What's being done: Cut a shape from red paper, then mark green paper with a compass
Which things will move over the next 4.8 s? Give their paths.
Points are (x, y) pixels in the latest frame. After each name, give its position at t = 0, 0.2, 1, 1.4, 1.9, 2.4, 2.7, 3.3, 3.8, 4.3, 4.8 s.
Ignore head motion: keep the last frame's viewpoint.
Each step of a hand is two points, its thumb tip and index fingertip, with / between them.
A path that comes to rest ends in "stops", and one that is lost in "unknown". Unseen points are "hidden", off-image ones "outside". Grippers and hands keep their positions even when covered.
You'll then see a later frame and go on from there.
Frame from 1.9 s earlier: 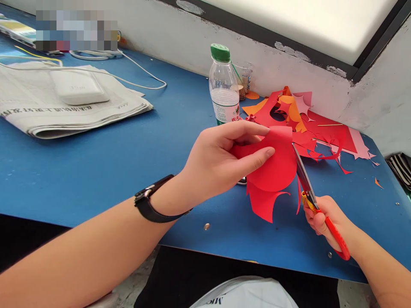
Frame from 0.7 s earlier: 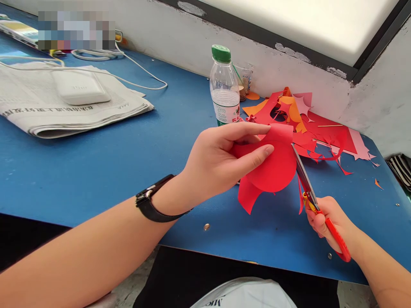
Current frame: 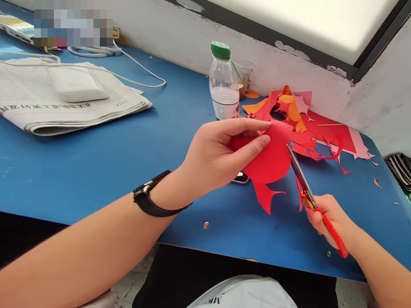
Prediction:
left hand: (273, 140)/(273, 132) (271, 141)/(272, 130) (266, 140)/(276, 131) (266, 140)/(272, 131) (265, 136)/(273, 129) (267, 137)/(274, 131) (267, 137)/(276, 131) (267, 141)/(280, 136) (267, 140)/(282, 137) (269, 140)/(277, 137) (270, 140)/(276, 137)

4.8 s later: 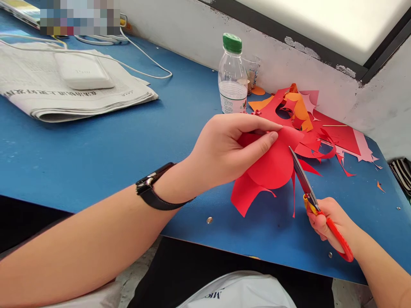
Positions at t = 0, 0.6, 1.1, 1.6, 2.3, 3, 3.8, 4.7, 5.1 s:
red paper with a rounded cut shape: (272, 163) (271, 162) (269, 162) (271, 165) (270, 172) (270, 173) (289, 149) (285, 149) (282, 144)
left hand: (279, 137)/(285, 135) (276, 136)/(283, 136) (274, 136)/(282, 136) (275, 140)/(285, 139) (281, 149)/(291, 152) (279, 151)/(288, 152) (285, 151)/(271, 134) (306, 174)/(292, 170) (297, 157)/(281, 172)
right hand: (316, 218)/(320, 225) (315, 218)/(320, 226) (311, 216)/(319, 225) (317, 219)/(319, 224) (316, 218)/(319, 224) (317, 221)/(319, 227) (321, 210)/(318, 219) (316, 211)/(315, 219) (315, 212)/(313, 219)

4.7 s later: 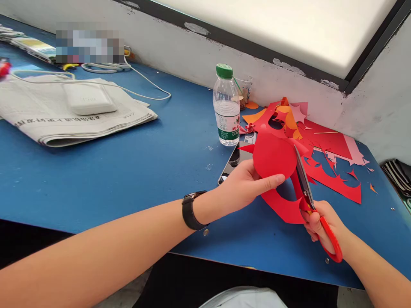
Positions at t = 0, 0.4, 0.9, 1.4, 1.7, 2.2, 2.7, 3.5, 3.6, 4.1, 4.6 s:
left hand: (294, 181)/(284, 178) (285, 166)/(273, 181) (283, 168)/(277, 183) (283, 170)/(284, 180) (283, 171)/(280, 186) (284, 169)/(277, 185) (286, 168)/(274, 185) (285, 165)/(271, 184) (284, 165)/(272, 183) (283, 164)/(269, 185) (286, 172)/(280, 188)

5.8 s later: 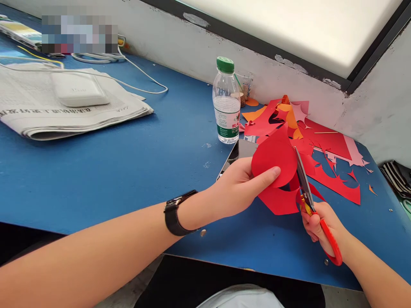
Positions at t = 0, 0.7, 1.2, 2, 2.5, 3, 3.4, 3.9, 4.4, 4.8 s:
left hand: (287, 171)/(280, 187) (289, 169)/(279, 182) (287, 167)/(280, 180) (288, 171)/(284, 182) (285, 169)/(280, 184) (283, 168)/(279, 180) (283, 169)/(281, 180) (283, 165)/(281, 177) (284, 160)/(279, 171) (281, 157)/(278, 167)

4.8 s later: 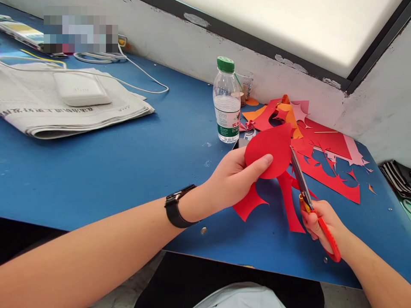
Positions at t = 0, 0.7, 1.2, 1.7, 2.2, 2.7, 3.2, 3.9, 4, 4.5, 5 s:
left hand: (280, 156)/(277, 165) (285, 159)/(276, 169) (281, 160)/(278, 168) (280, 158)/(277, 163) (283, 163)/(278, 171) (282, 165)/(278, 177) stops
right hand: (308, 214)/(312, 225) (314, 221)/(309, 231) (311, 220)/(308, 229) (311, 216)/(309, 230) (308, 218)/(307, 228) (308, 217)/(307, 227) (306, 217)/(307, 226) (298, 215)/(301, 227) (298, 216)/(301, 227) (298, 216)/(307, 224) (295, 218)/(308, 223)

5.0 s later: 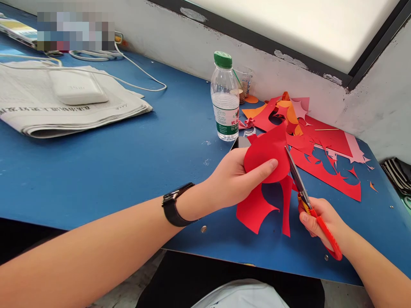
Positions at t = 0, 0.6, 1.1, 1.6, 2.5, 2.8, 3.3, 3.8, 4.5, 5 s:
right hand: (296, 216)/(308, 221) (300, 213)/(308, 221) (304, 211)/(305, 222) (306, 216)/(308, 225) (309, 216)/(311, 225) (310, 218)/(313, 226) (308, 216)/(313, 226) (309, 216)/(313, 228) (309, 216)/(314, 228) (309, 217)/(308, 227)

